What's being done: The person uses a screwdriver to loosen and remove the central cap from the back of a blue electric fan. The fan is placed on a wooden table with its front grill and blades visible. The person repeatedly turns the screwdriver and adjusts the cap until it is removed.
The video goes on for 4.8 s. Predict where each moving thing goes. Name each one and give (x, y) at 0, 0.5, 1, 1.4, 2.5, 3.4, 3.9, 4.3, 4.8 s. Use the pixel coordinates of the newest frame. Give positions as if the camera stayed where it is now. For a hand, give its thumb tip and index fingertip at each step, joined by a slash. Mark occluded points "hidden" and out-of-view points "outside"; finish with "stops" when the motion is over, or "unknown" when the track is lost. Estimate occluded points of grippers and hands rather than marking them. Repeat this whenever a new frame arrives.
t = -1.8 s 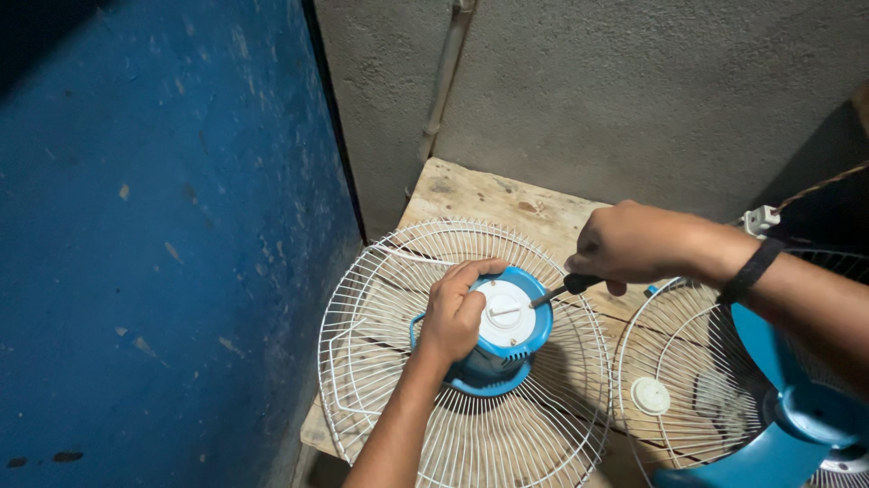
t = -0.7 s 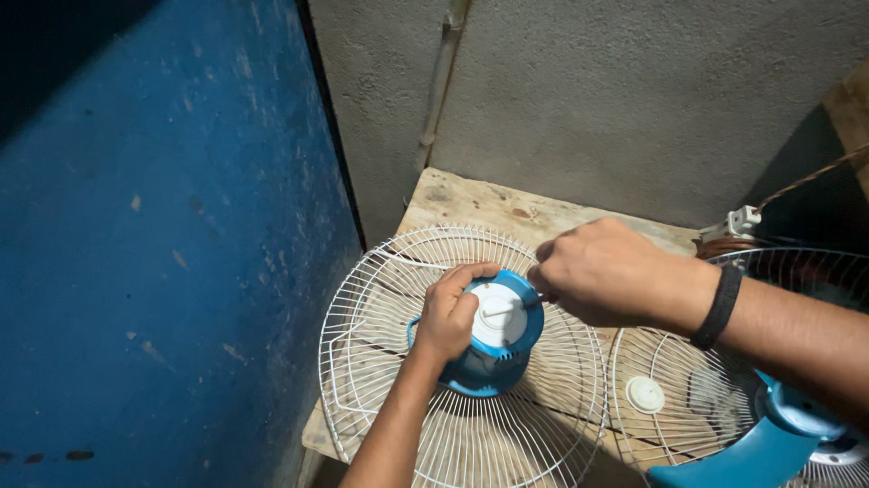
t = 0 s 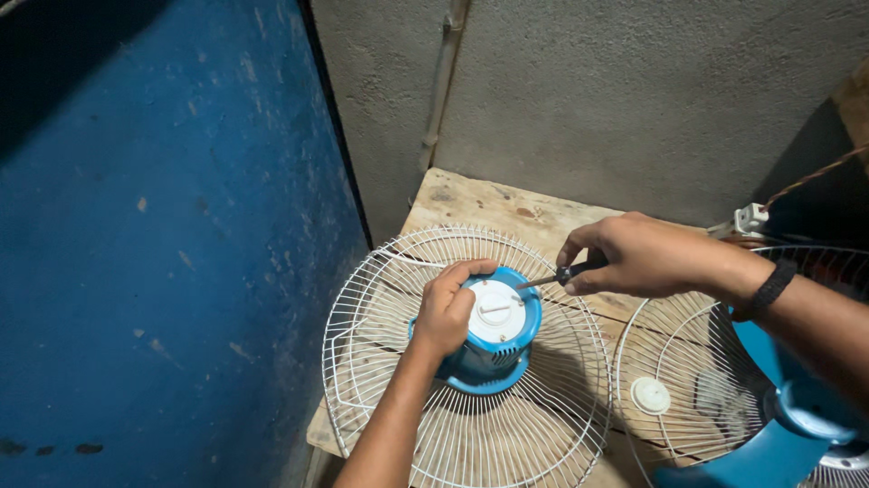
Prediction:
black-handled screwdriver: (563, 275) (563, 281) (551, 288) (541, 285) (530, 296) (539, 291) stops
right hand: (564, 286)/(566, 265) (569, 290)/(567, 269) (560, 289)/(558, 272) (553, 285)/(546, 272) (549, 295)/(533, 289) (556, 287)/(571, 273) (560, 285)/(542, 271) (557, 283)/(559, 276) (558, 297)/(564, 269)

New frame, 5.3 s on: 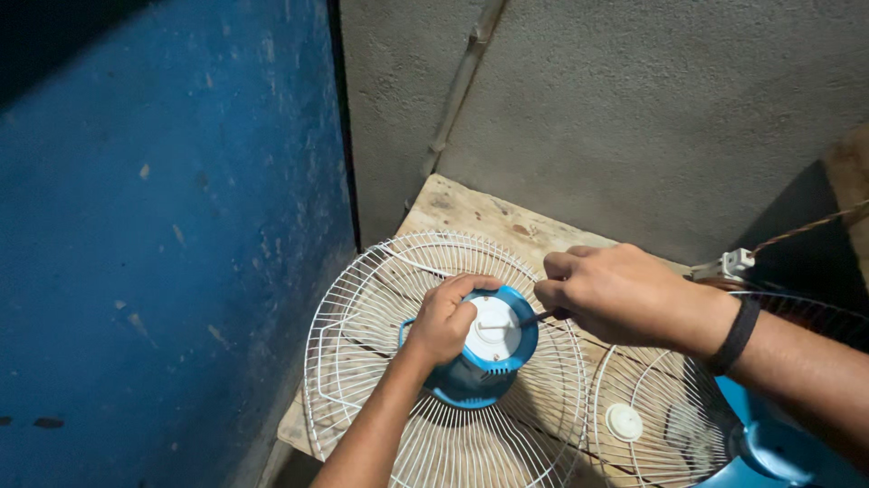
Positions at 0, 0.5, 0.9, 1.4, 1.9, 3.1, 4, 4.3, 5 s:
black-handled screwdriver: (554, 313) (551, 315) (575, 296) (559, 308) (551, 305) (551, 311) (555, 312) (571, 270) (519, 311)
right hand: (557, 318)/(553, 295) (565, 307)/(546, 289) (577, 316)/(575, 284) (562, 307)/(570, 301) (554, 313)/(558, 296) (556, 311)/(545, 289) (574, 306)/(561, 289) (560, 300)/(567, 274) (532, 324)/(534, 317)

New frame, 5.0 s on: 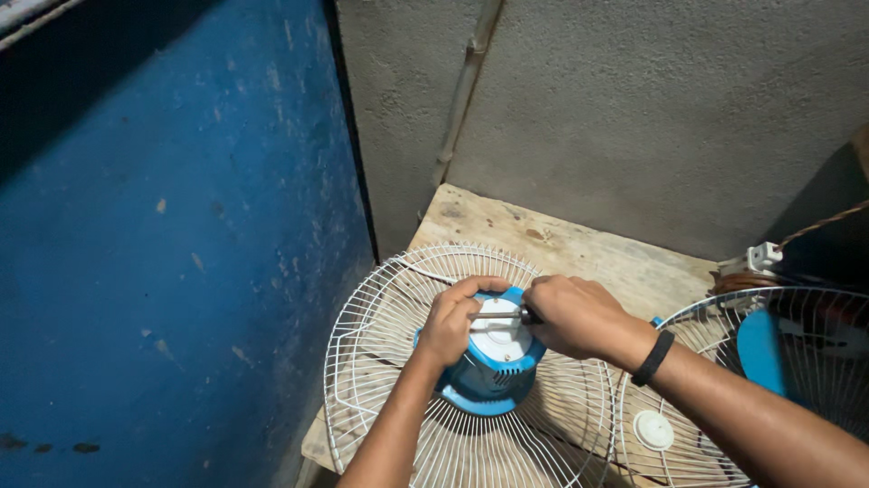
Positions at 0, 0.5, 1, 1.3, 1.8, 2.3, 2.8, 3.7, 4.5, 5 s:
black-handled screwdriver: (523, 314) (518, 312) (515, 309) (516, 318) (518, 317) (575, 375) (554, 372) stops
left hand: (473, 305)/(501, 289) (471, 292)/(495, 275) (463, 286)/(483, 270) (450, 287)/(478, 285) (461, 297)/(486, 289) (470, 292)/(485, 281) (471, 298)/(488, 288) stops
right hand: (537, 327)/(539, 320) (535, 320)/(533, 313) (531, 321)/(536, 314) (532, 326)/(535, 315) (530, 328)/(535, 317) (553, 351)/(556, 332) (548, 312)/(551, 311) (533, 319)/(539, 319) (533, 330)/(541, 320) (533, 322)/(540, 312)

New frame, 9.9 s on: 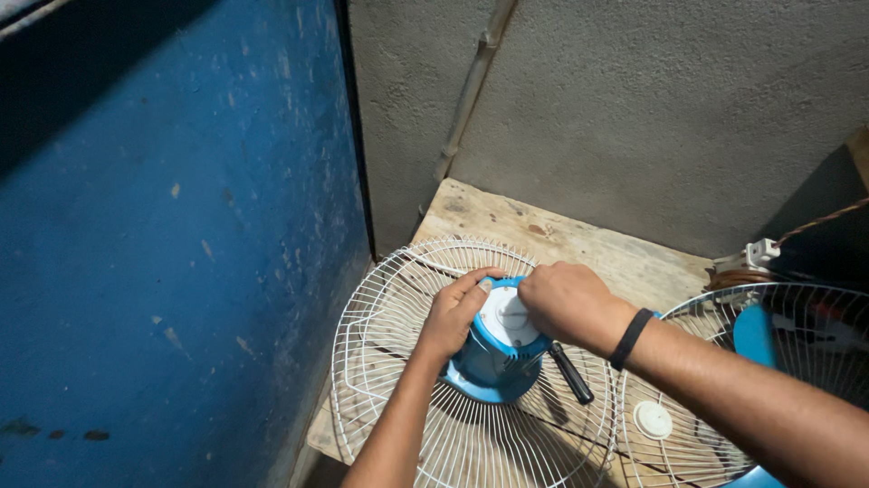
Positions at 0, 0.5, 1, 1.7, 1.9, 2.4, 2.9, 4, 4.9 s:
black-handled screwdriver: (565, 365) (565, 365) (565, 365) (565, 365) (565, 365) (565, 365) (565, 365) (565, 365) (555, 344)
small metal screw: hidden hidden (520, 315) (619, 296) (619, 312) (594, 265) (581, 246) (577, 252) hidden
left hand: (487, 286)/(502, 278) (487, 285)/(502, 276) (487, 285)/(501, 273) (481, 291)/(494, 275) (482, 293)/(494, 275) (470, 287)/(483, 275) (465, 288)/(481, 275) (466, 289)/(482, 274) (474, 289)/(490, 273)
right hand: (541, 309)/(545, 307) (544, 308)/(548, 309) (536, 313)/(521, 312) (621, 293)/(619, 296) (624, 307)/(621, 308) (601, 270)/(600, 263) (586, 254)/(584, 243) (586, 262)/(580, 250) (557, 354)/(569, 334)

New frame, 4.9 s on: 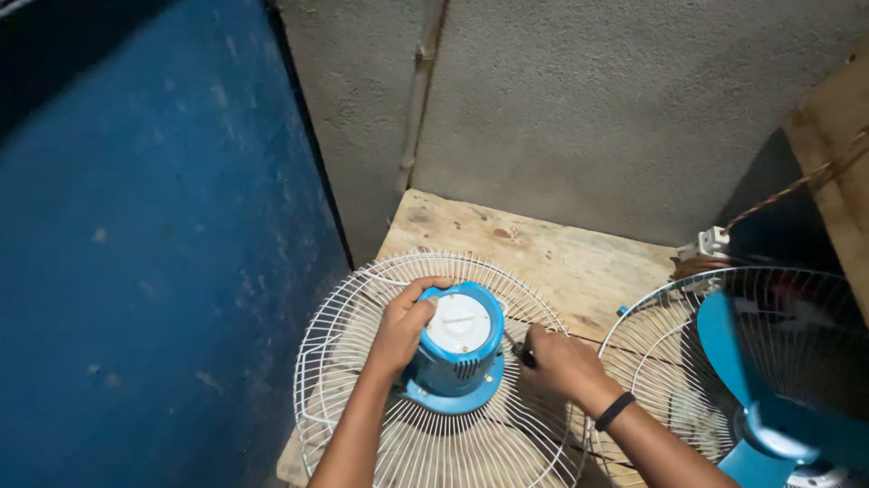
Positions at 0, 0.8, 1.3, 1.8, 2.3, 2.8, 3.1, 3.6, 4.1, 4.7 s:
black-handled screwdriver: (524, 354) (529, 320) (512, 330) (508, 335) (490, 346) (484, 355) (481, 357) (489, 352) (496, 348) (514, 317)
left hand: (433, 304)/(449, 287) (448, 314)/(464, 296) stops
right hand: (526, 364)/(537, 342) (527, 330)/(529, 306) (508, 346)/(507, 321) (507, 342)/(506, 317) (501, 347)/(524, 334) (505, 346)/(509, 337) (498, 343)/(500, 343) (504, 348)/(524, 338) (513, 352)/(528, 333) (528, 332)/(532, 310)

